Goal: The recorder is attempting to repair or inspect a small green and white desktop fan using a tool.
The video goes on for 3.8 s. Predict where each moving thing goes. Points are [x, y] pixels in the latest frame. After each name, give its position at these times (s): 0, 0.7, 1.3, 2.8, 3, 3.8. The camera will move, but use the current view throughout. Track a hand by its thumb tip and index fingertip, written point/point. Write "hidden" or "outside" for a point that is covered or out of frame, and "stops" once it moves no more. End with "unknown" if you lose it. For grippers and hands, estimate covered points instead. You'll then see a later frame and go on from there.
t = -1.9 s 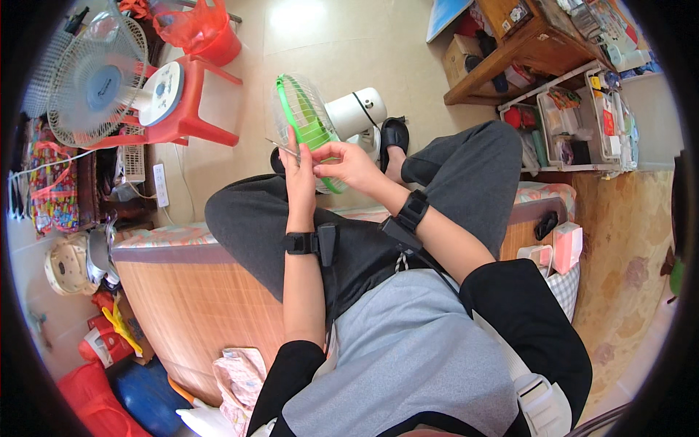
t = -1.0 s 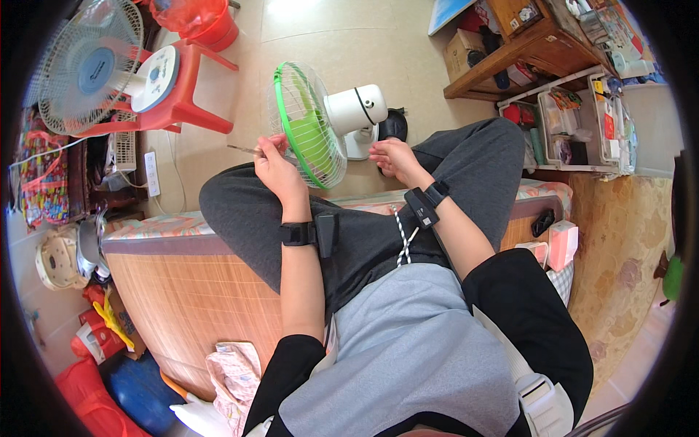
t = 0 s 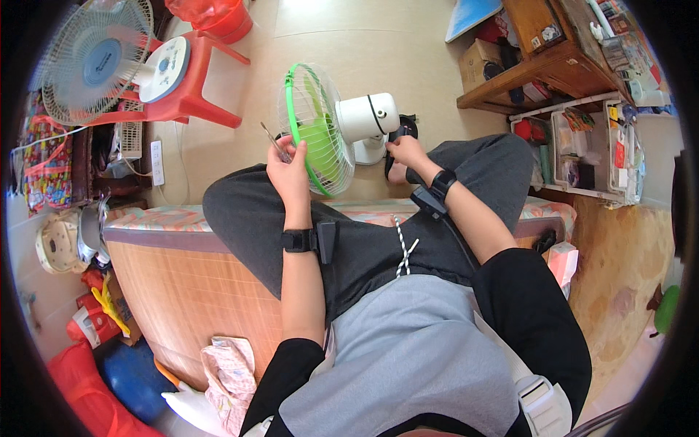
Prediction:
green and white desk fan: [336, 125] [335, 128] [339, 129] [343, 137] [343, 139] [341, 132]
small screwdriver: [275, 143] [277, 155] [281, 159] hidden hidden [279, 156]
right hand: [385, 144]/[394, 152] [368, 147]/[375, 153] [371, 147]/[375, 152] [374, 152]/[380, 146] [372, 149]/[381, 144] [385, 143]/[390, 138]

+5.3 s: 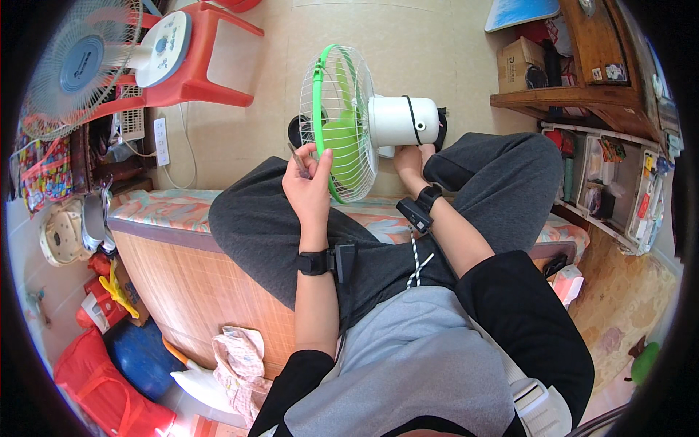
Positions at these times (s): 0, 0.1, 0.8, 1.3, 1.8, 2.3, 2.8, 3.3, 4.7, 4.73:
small screwdriver: [298, 161] [297, 161] [301, 157] [307, 151] [315, 156] [319, 159] [311, 156] [314, 156] [308, 158] [308, 158]
black power cord with plug: [413, 119] [413, 119] [413, 119] [413, 119] [413, 119] [413, 119] [413, 119] [415, 125] [466, 152] [473, 147]
left hand: [326, 152]/[317, 149] [326, 153]/[317, 150] [328, 148]/[318, 144] [326, 148]/[317, 141] [340, 158]/[336, 149] [343, 166]/[326, 135] [333, 159]/[311, 137] [338, 160]/[299, 135] [328, 159]/[297, 135] [328, 159]/[297, 135]
right hand: [396, 141]/[400, 143] [397, 141]/[401, 140] [395, 144]/[396, 153] [394, 154]/[393, 149] [360, 203]/[384, 141] [382, 181]/[396, 124] [401, 158]/[403, 137] [413, 139]/[418, 130] [477, 124]/[473, 117] [490, 123]/[487, 116]

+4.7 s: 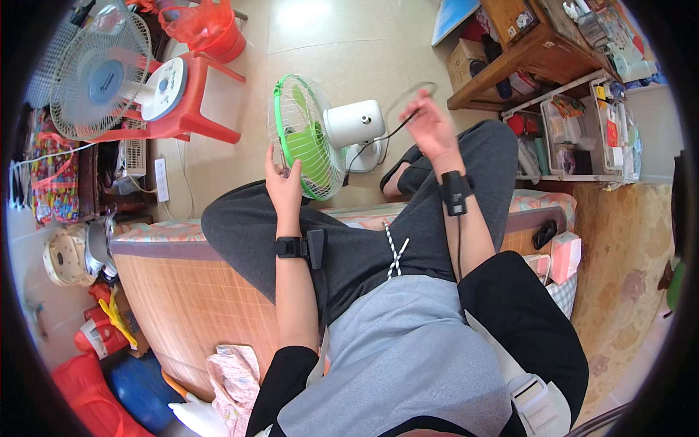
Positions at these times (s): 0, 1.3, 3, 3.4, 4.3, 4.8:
small screwdriver: [282, 164] [357, 162] [295, 158] [302, 158] [267, 167] [266, 167]
black power cord with plug: [408, 119] [399, 126] [323, 163] [395, 111] [406, 118] [399, 98]
left hand: [298, 162]/[272, 147] [367, 151]/[386, 137] [310, 157]/[320, 157] [313, 152]/[325, 133] [281, 163]/[272, 150] [283, 161]/[272, 150]
right hand: [426, 103]/[422, 97] [426, 96]/[427, 85] [366, 194]/[359, 184] [383, 134]/[368, 144] [395, 111]/[377, 114] [379, 111]/[372, 109]

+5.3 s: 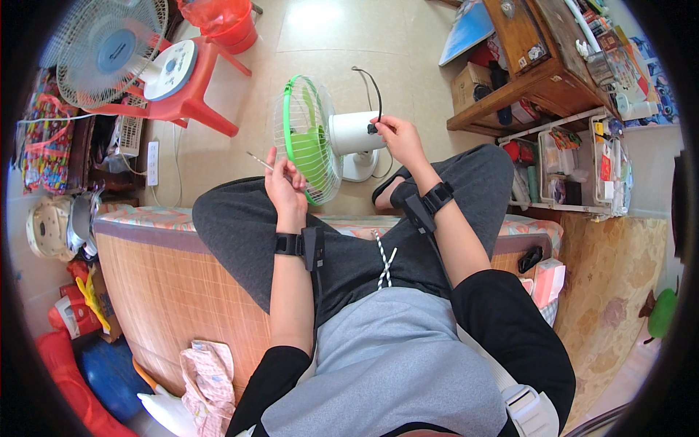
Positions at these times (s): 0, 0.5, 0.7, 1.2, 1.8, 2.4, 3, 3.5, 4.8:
small screwdriver: [264, 164] [264, 165] [261, 165] [283, 153] [307, 158] [305, 159] [336, 168] [322, 164] [332, 166]
black power cord with plug: [379, 103] [375, 105] [390, 106] [358, 127] [332, 174] [360, 177] [353, 180] [355, 182] [381, 161]
left hand: [283, 160]/[273, 147] [282, 159]/[274, 147] [280, 159]/[273, 145] [307, 153]/[314, 141] [327, 161]/[340, 149] [322, 157]/[338, 147] [355, 173]/[355, 169] [347, 171]/[353, 171] [345, 169]/[332, 157]
right hand: [378, 127]/[373, 125] [373, 135]/[371, 127] [378, 133]/[373, 129] [366, 158]/[361, 162] [379, 198]/[378, 192] [402, 157]/[404, 150] [365, 184]/[372, 194] [373, 184]/[374, 189] [406, 127]/[393, 151]

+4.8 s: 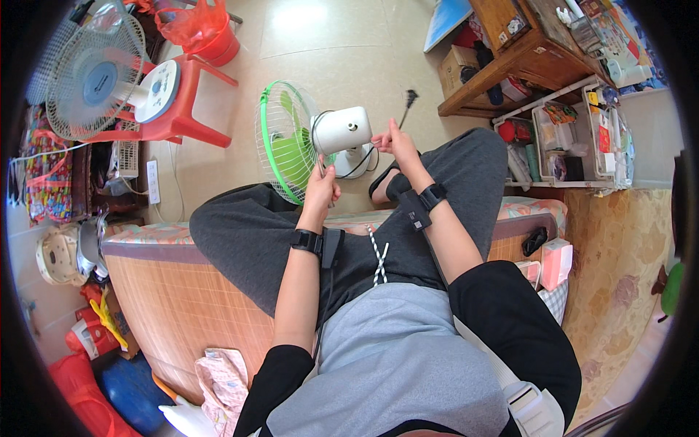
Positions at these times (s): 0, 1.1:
black power cord with plug: [369, 156] [383, 173]
left hand: [333, 168]/[321, 157] [340, 166]/[340, 153]
right hand: [391, 119]/[380, 145] [410, 133]/[402, 144]

